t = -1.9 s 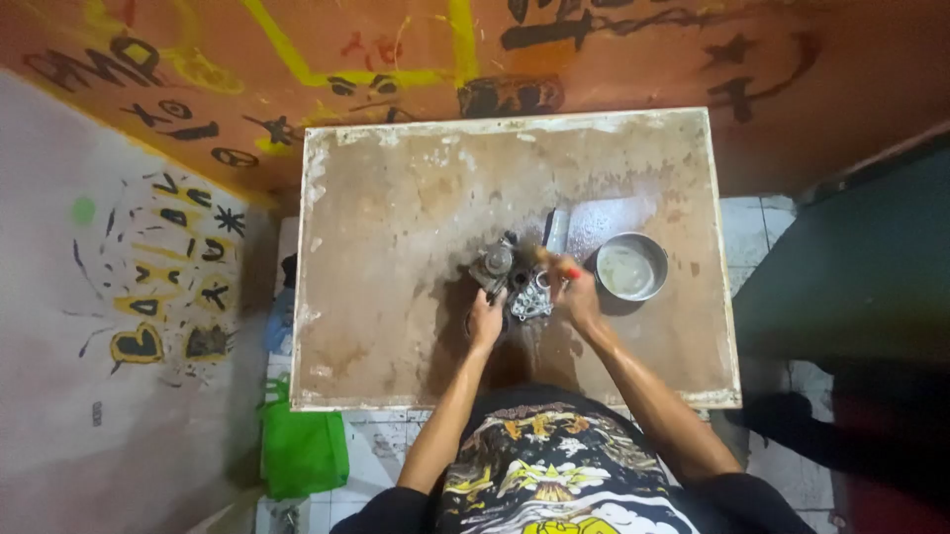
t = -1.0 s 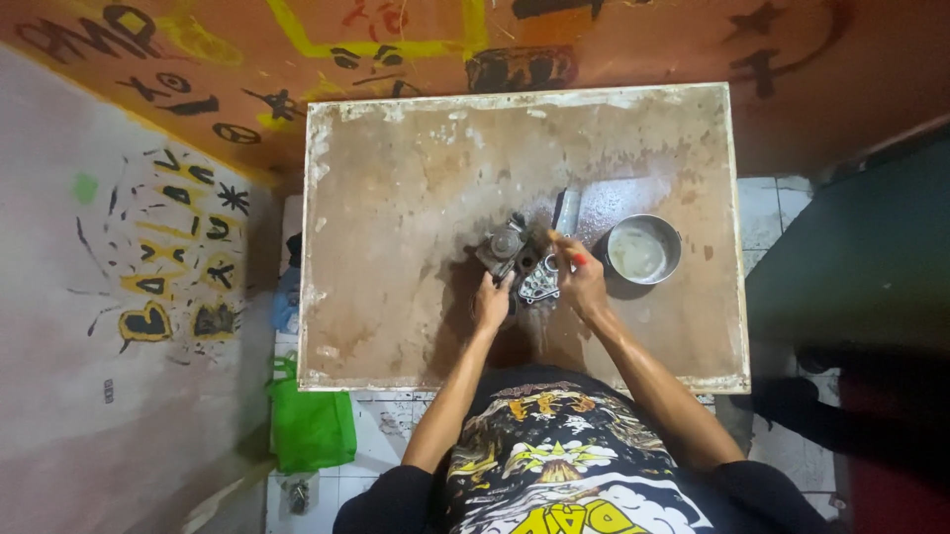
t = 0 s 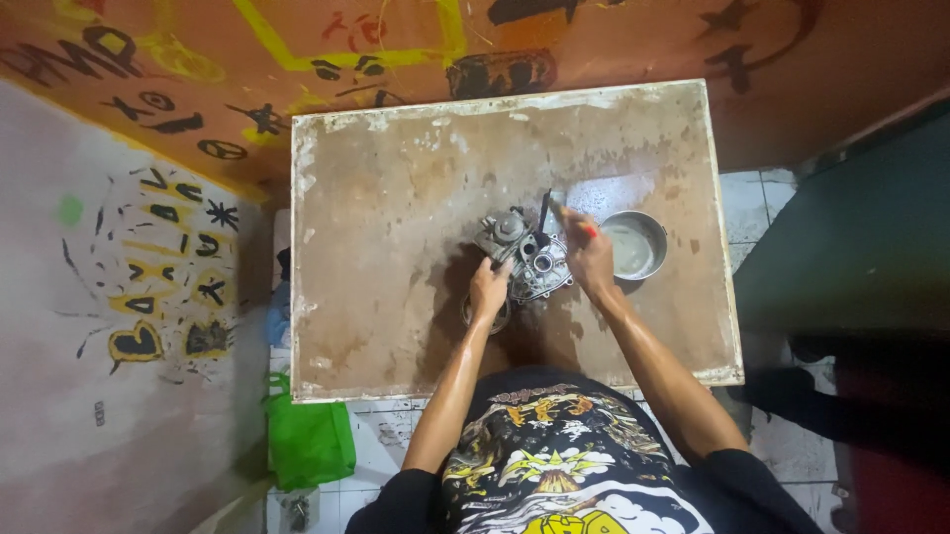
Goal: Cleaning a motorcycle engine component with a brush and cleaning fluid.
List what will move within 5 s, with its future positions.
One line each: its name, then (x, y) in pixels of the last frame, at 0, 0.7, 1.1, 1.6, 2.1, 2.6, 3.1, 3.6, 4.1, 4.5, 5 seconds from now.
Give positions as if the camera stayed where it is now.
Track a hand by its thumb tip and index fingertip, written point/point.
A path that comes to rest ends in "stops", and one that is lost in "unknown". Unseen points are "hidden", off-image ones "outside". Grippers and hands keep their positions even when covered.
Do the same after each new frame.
paintbrush with red-tipped yellow handle: (572, 220) (553, 267) (644, 254) (655, 253) (658, 243) (569, 224) (572, 208) (553, 216) (540, 237) (553, 233) (535, 261)
right hand: (569, 233)/(563, 224) (557, 267)/(552, 269) (645, 248)/(647, 239) (654, 250)/(656, 241) (679, 241)/(673, 241) (561, 230)/(558, 219) (568, 221)/(558, 209) (555, 226)/(550, 224) (546, 253)/(534, 235) (551, 242)/(545, 231) (549, 273)/(533, 246)

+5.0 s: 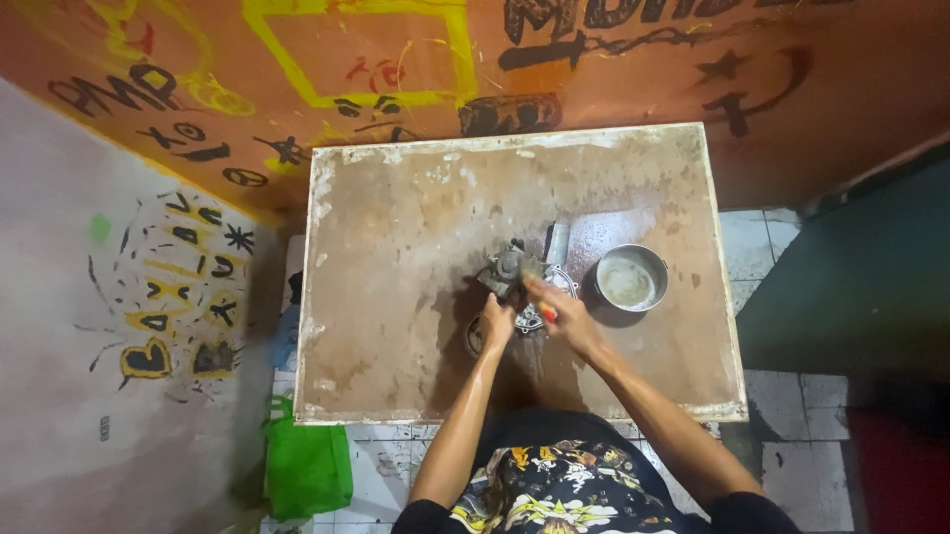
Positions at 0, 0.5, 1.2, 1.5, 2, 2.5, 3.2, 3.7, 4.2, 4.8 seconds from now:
paintbrush with red-tipped yellow handle: (537, 297) (527, 300) (540, 279) (559, 270) (544, 270) (533, 276) (526, 274) (528, 275) (517, 284) (513, 314)
grey metal engine cylinder head: (506, 271) (512, 279) (501, 279) (493, 280) (494, 285) (494, 283) (492, 285) (493, 284) (491, 289) (500, 286)
left hand: (513, 300)/(491, 291) (526, 304)/(516, 296) (490, 284)/(496, 287) (497, 288)/(495, 295) (503, 296)/(487, 294) stops
right hand: (550, 309)/(536, 283) (531, 306)/(521, 290) (544, 284)/(540, 282) (549, 285)/(542, 276) (540, 272)/(533, 259) (538, 274)/(527, 255) (525, 287)/(521, 282) (536, 285)/(517, 272) (527, 304)/(510, 287) (520, 322)/(506, 307)

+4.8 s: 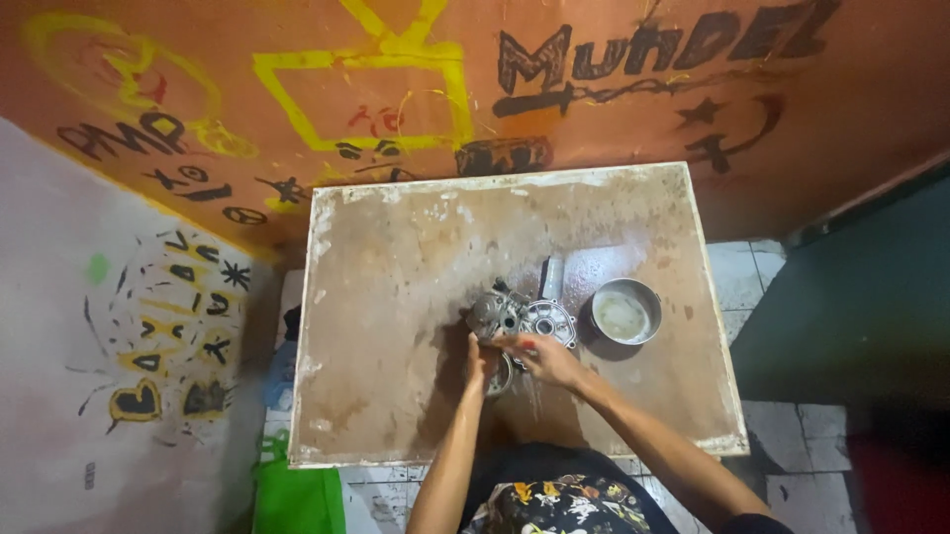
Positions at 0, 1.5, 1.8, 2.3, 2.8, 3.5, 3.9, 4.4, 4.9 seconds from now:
paintbrush with red-tipped yellow handle: (508, 343) (523, 305) (501, 345) (488, 343) (506, 335) (518, 306) (516, 309) (520, 301) (530, 294)
right hand: (515, 350)/(501, 336) (526, 312)/(515, 302) (506, 354)/(492, 337) (488, 350)/(482, 342) (517, 343)/(505, 330) (521, 316)/(514, 305) (517, 322)/(504, 305) (516, 315)/(511, 306) (529, 309)/(514, 289)

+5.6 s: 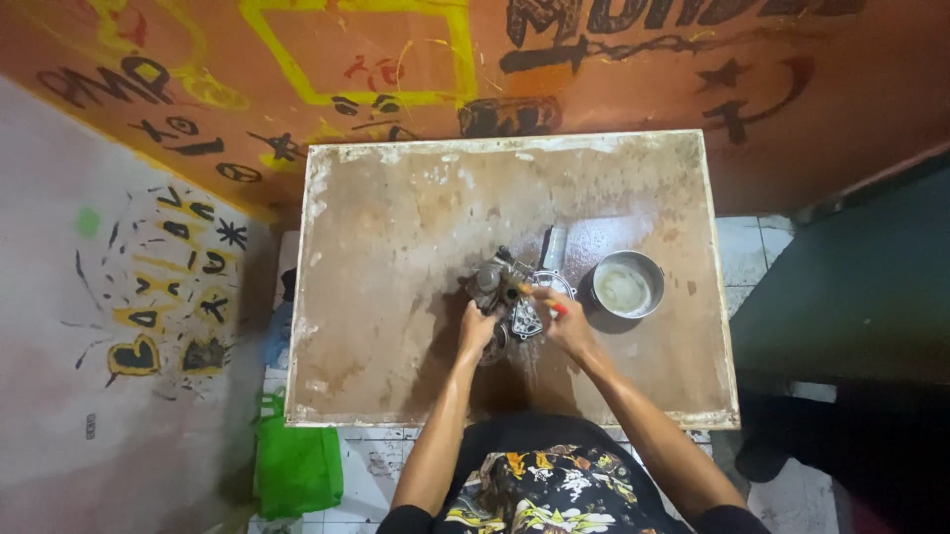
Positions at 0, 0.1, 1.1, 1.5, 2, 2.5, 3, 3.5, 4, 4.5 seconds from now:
paintbrush with red-tipped yellow handle: (536, 294) (546, 288) (586, 303) (563, 308) (553, 303) (546, 284) (535, 275) (510, 292) (500, 308) (490, 314)
left hand: (505, 307)/(491, 297) (499, 294)/(488, 292) (501, 278)/(486, 274) (505, 293)/(489, 276) (500, 302)/(487, 282) (495, 293)/(483, 289) (490, 302)/(481, 303) (491, 298)/(483, 301) (491, 303)/(482, 309) (499, 313)/(487, 316)
right hand: (534, 304)/(530, 292) (543, 297)/(541, 291) (587, 300)/(587, 299) (559, 305)/(559, 304) (551, 299)/(550, 298) (547, 281)/(549, 276) (529, 283)/(521, 271) (518, 300)/(510, 289) (514, 333)/(501, 309) (494, 326)/(487, 317)

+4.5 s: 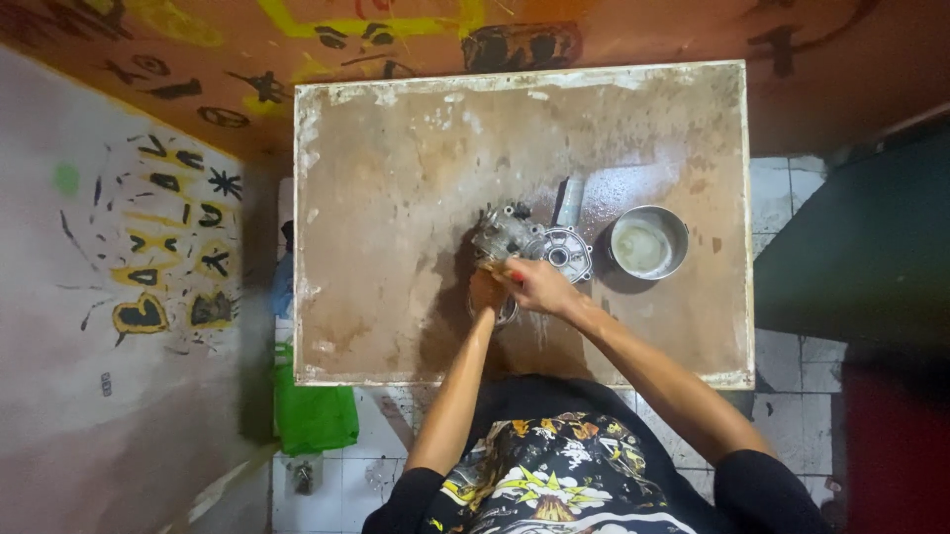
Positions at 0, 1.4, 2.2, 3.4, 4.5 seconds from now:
paintbrush with red-tipped yellow handle: (503, 271) (516, 252) (515, 252) (672, 235) (623, 230)
left hand: (513, 268)/(500, 270) (511, 260)/(505, 261) (511, 259)/(504, 267) (519, 253)/(506, 256) (531, 251)/(513, 218)
right hand: (507, 284)/(500, 274) (517, 266)/(502, 252) (524, 257)/(513, 254) (670, 228)/(677, 228) (647, 230)/(640, 230)

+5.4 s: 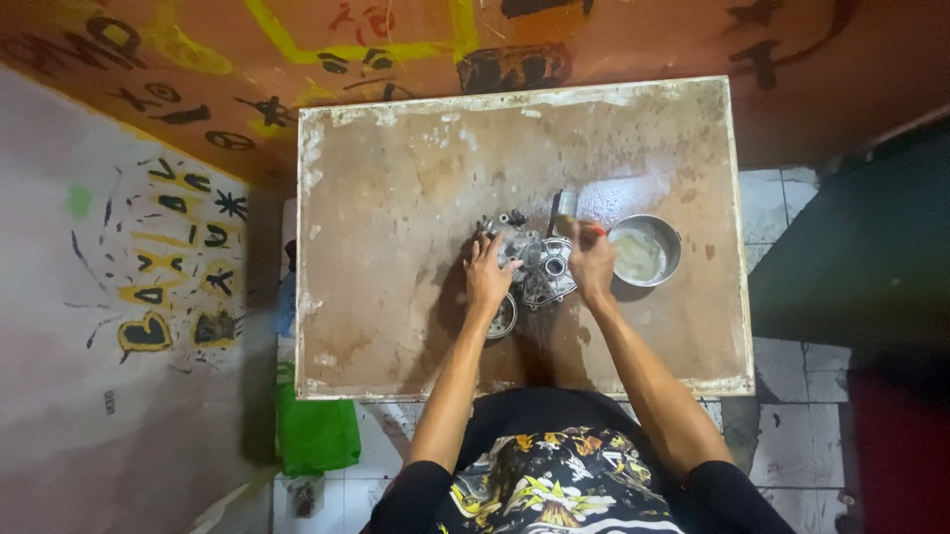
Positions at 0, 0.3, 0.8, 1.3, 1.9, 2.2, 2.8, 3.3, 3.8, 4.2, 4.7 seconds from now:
paintbrush with red-tipped yellow handle: (580, 228) (544, 241) (538, 240) (543, 221) (538, 214) (528, 228) (543, 218) (527, 218) (531, 224) (540, 218) (529, 217)
right hand: (570, 228)/(569, 225) (552, 236)/(550, 231) (552, 242)/(546, 238) (547, 228)/(542, 212) (537, 227)/(525, 205) (532, 227)/(528, 221) (538, 228)/(532, 213) (523, 226)/(520, 217) (538, 241)/(526, 220) (535, 231)/(529, 219) (523, 228)/(518, 221)

